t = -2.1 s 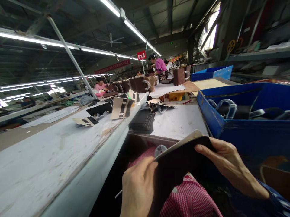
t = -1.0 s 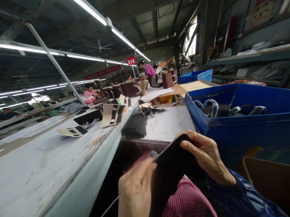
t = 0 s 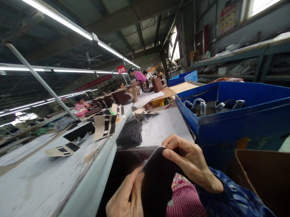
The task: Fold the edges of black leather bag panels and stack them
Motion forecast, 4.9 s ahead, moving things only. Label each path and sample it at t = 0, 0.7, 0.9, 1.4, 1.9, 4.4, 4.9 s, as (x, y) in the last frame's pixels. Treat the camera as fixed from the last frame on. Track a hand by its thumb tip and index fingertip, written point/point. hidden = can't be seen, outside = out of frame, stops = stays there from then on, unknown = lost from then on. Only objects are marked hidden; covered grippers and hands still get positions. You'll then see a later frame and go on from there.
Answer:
black leather bag panel with wrapped handle: (157, 181) (159, 181) (160, 182) (165, 184) (129, 181) (146, 197) (160, 180)
left hand: (140, 172)/(144, 167) (143, 168)/(146, 166) (143, 169)/(148, 167) (151, 156)/(154, 153) (106, 157)/(121, 172) unknown
right hand: (162, 150)/(169, 159) (158, 151)/(165, 159) (159, 151)/(167, 160) (158, 153)/(165, 162) (162, 165)/(150, 162) (134, 192)/(138, 177) (164, 180)/(161, 166)

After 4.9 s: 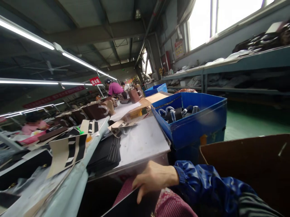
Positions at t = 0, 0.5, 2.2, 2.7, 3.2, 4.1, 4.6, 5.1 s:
black leather bag panel with wrapped handle: (134, 207) (160, 125) (163, 125) stops
black leather sheet: hidden hidden (144, 150) (144, 149) outside outside outside outside
right hand: (137, 205)/(136, 187) (170, 116)/(170, 119) (139, 141)/(144, 141) (132, 161)/(132, 161) (117, 205)/(115, 211) outside outside outside

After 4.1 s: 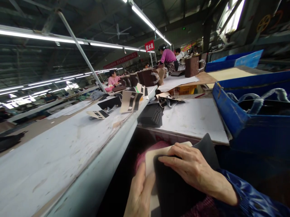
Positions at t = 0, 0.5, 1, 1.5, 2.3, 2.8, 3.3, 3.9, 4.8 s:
black leather sheet: (181, 184) (175, 186) (175, 187) (178, 192) (176, 193) (182, 194) (184, 190) (185, 189) (186, 188)
cream-backed bag panel with wrapped handle: (153, 172) (152, 164) (154, 160) (157, 160) (189, 149) (195, 148) (185, 147) (167, 167) (164, 165)
right hand: (169, 161)/(161, 160) (166, 162)/(158, 159) (167, 163)/(158, 160) (170, 165)/(161, 162) (171, 167)/(161, 162) (173, 171)/(165, 160) (174, 163)/(171, 163) (169, 163)/(165, 162) (169, 161)/(164, 162)

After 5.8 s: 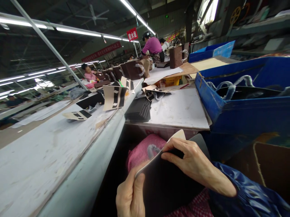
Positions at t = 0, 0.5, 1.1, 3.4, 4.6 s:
black leather sheet: (167, 181) (167, 179) (165, 180) (157, 179) (169, 165)
cream-backed bag panel with wrapped handle: (165, 146) (164, 146) (161, 147) (150, 155) (159, 143)
left hand: (140, 171)/(147, 163) (140, 165)/(146, 162) (138, 164)/(144, 163) unknown
right hand: (162, 154)/(165, 153) (163, 154)/(166, 156) (161, 153)/(164, 153) (163, 145)/(162, 148) (180, 127)/(181, 132)

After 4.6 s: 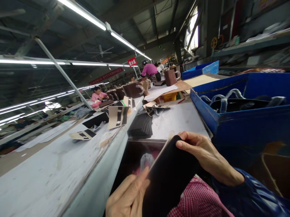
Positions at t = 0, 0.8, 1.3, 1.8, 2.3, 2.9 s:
black leather sheet: (169, 178) (173, 165) (178, 174) (182, 176) (174, 177) (157, 170)
cream-backed bag panel with wrapped handle: (159, 158) (163, 144) (164, 149) (163, 155) (162, 149) (147, 142)
left hand: (143, 181)/(149, 167) (149, 162)/(152, 153) unknown
right hand: (174, 142)/(178, 147) (170, 136)/(175, 144) (174, 139)/(179, 149) (176, 143)/(182, 153) (172, 145)/(177, 156) (167, 162)/(159, 154)

